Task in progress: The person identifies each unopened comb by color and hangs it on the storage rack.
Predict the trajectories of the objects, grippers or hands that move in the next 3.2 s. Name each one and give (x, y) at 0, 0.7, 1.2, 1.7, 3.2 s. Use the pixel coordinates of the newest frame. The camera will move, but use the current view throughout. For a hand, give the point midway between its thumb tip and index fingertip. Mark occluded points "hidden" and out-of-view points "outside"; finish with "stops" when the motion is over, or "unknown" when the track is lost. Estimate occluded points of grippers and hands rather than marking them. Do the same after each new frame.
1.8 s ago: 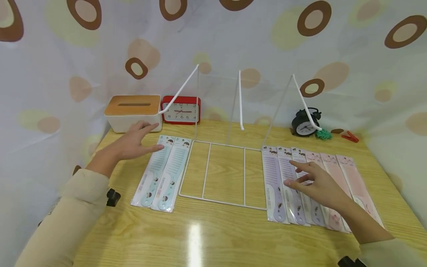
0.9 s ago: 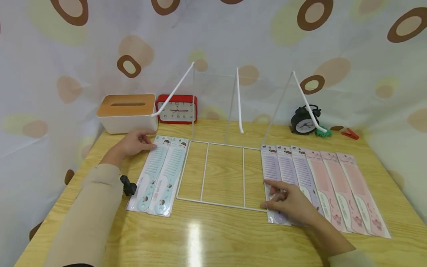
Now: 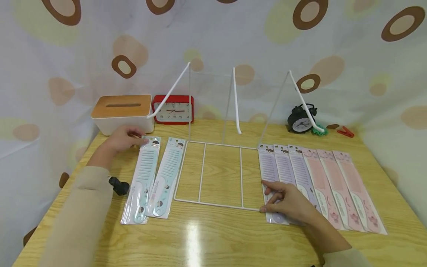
packaged light blue comb: (141, 180) (141, 191) (159, 170) (161, 166) (188, 104)
left hand: (155, 139) (141, 151) (148, 125) (157, 118) (185, 80)

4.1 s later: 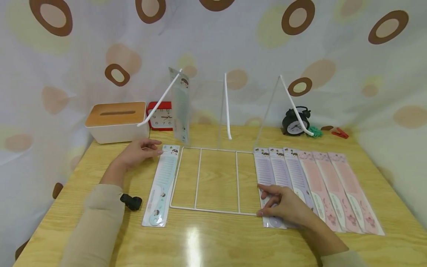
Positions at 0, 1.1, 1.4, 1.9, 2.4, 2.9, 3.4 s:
packaged light blue comb: (162, 185) (156, 188) (156, 186) (152, 177) (156, 164) (169, 138) (176, 131)
left hand: (169, 146) (161, 141) (158, 138) (140, 130) (146, 120) (161, 101) (167, 94)

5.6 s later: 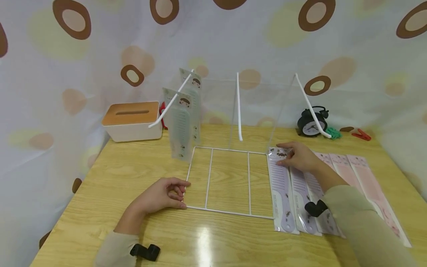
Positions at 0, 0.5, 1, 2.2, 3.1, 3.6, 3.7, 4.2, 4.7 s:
packaged purple comb: (281, 188) (290, 186) (294, 189) (238, 178) (226, 122) (229, 120) stops
right hand: (279, 153) (292, 143) (314, 145) (248, 134) (247, 93) (249, 95) (251, 100) (274, 134) (293, 143)

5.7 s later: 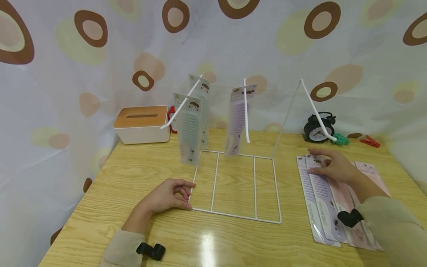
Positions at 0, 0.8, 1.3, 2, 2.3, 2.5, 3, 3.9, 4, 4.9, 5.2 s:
packaged purple comb: (324, 197) (327, 192) (318, 195) (254, 195) (239, 170) (240, 173) (235, 171) (235, 135) stops
right hand: (308, 158) (320, 140) (334, 157) (270, 167) (259, 148) (254, 141) (250, 131) (258, 106) (258, 108) (291, 136) (297, 143)

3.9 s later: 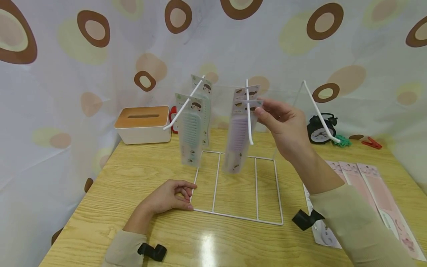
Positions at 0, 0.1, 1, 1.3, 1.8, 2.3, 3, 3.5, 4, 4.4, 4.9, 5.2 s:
packaged purple comb: (322, 230) (322, 230) (322, 230) (322, 230) (322, 230) (317, 201) (321, 198) (326, 204) (302, 198) (266, 192) (246, 183) (244, 176)
right hand: (260, 108) (261, 109) (293, 137) (299, 145) (306, 153) (304, 159) (325, 146) (333, 149) (318, 166) (284, 156) (261, 140) (260, 135)

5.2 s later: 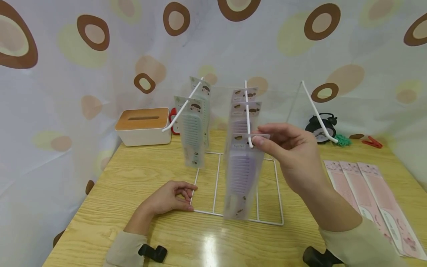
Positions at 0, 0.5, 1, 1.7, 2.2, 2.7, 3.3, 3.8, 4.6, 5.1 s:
packaged purple comb: (242, 177) (236, 154) stops
packaged pink comb: (340, 184) (340, 184) (340, 184) (340, 184) (340, 184) (340, 184) (346, 201) (343, 196) (339, 196) (315, 173)
right hand: (258, 135) (260, 128) (266, 130) (293, 148) (315, 156) (328, 157) (328, 165) (327, 155) (344, 149) (360, 145)

